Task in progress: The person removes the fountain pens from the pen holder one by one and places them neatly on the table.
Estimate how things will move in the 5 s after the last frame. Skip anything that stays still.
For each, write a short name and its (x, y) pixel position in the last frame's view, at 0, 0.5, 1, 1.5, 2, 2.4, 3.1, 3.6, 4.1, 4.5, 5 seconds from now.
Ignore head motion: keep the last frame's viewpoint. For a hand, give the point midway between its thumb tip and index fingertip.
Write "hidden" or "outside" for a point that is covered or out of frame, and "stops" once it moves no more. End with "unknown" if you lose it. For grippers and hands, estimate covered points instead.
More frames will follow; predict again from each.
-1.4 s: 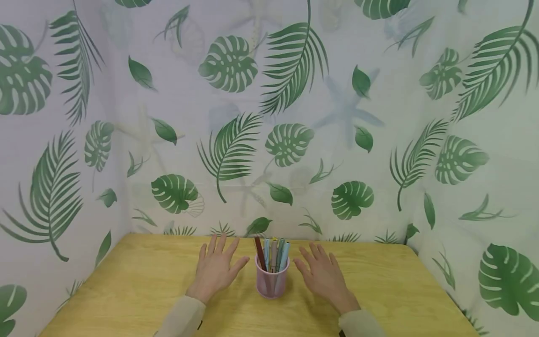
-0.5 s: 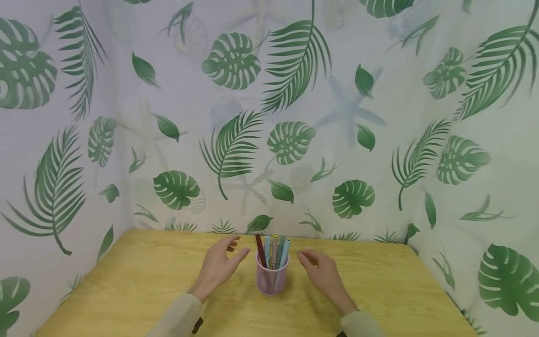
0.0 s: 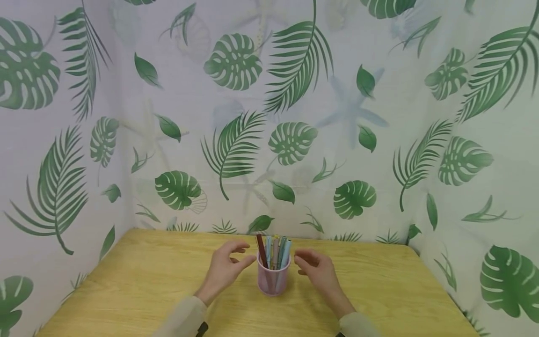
light blue fountain pen: (285, 257) (285, 257) (285, 257) (285, 257) (285, 257) (285, 257) (286, 256) (289, 251) (294, 244) (302, 249) (308, 262)
left hand: (263, 244) (272, 255) (274, 257) stops
right hand: (302, 247) (301, 246) (299, 239) (296, 237) (293, 237) (294, 236) (296, 232) (301, 227) (311, 218) (317, 220) (318, 231)

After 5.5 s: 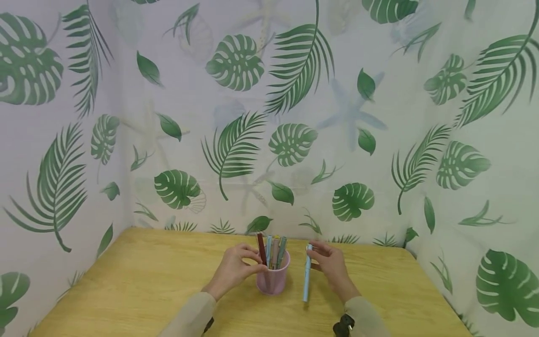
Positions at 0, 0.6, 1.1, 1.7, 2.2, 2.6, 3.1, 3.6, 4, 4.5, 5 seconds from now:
right hand: (312, 240) (312, 245) (310, 251) stops

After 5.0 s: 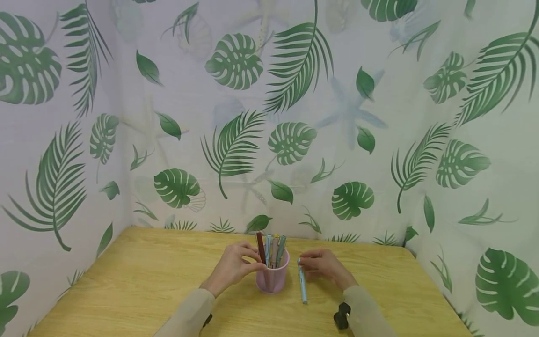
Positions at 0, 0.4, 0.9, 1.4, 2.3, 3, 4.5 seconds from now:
right hand: (306, 251) (303, 251) (300, 245) (296, 240) (291, 233) stops

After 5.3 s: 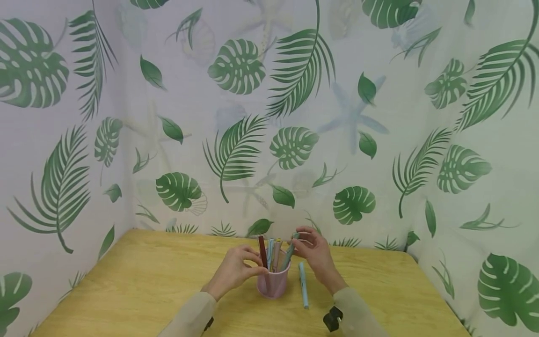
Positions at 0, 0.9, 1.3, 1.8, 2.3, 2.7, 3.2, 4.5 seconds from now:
gray-green fountain pen: (289, 255) (291, 250) (295, 247) (304, 244) (313, 252) (315, 261) (315, 273) (315, 286)
right hand: (300, 230) (304, 225) (310, 221) (318, 218) (321, 222) (320, 230) (317, 240) (315, 256)

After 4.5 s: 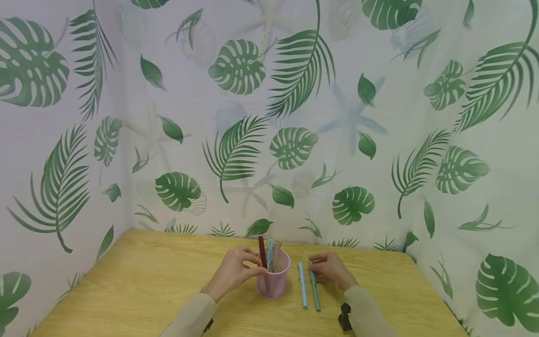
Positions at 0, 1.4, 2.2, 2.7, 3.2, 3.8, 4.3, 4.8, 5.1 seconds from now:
right hand: (314, 256) (315, 257) (316, 258) (317, 256) (317, 252) (306, 249) (298, 246) (291, 241) (288, 239)

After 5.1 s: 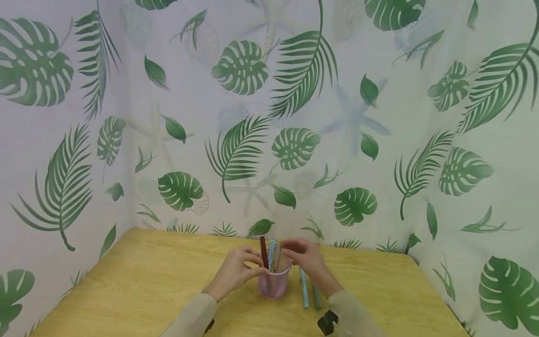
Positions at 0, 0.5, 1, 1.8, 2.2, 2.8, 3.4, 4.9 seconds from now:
beige-gray fountain pen: (277, 258) (277, 259) (278, 260) (280, 260) (282, 260) (285, 256) (290, 251) (297, 246)
right hand: (289, 240) (287, 238) (288, 240) (288, 243) (290, 239) (296, 231) (301, 225) (311, 219)

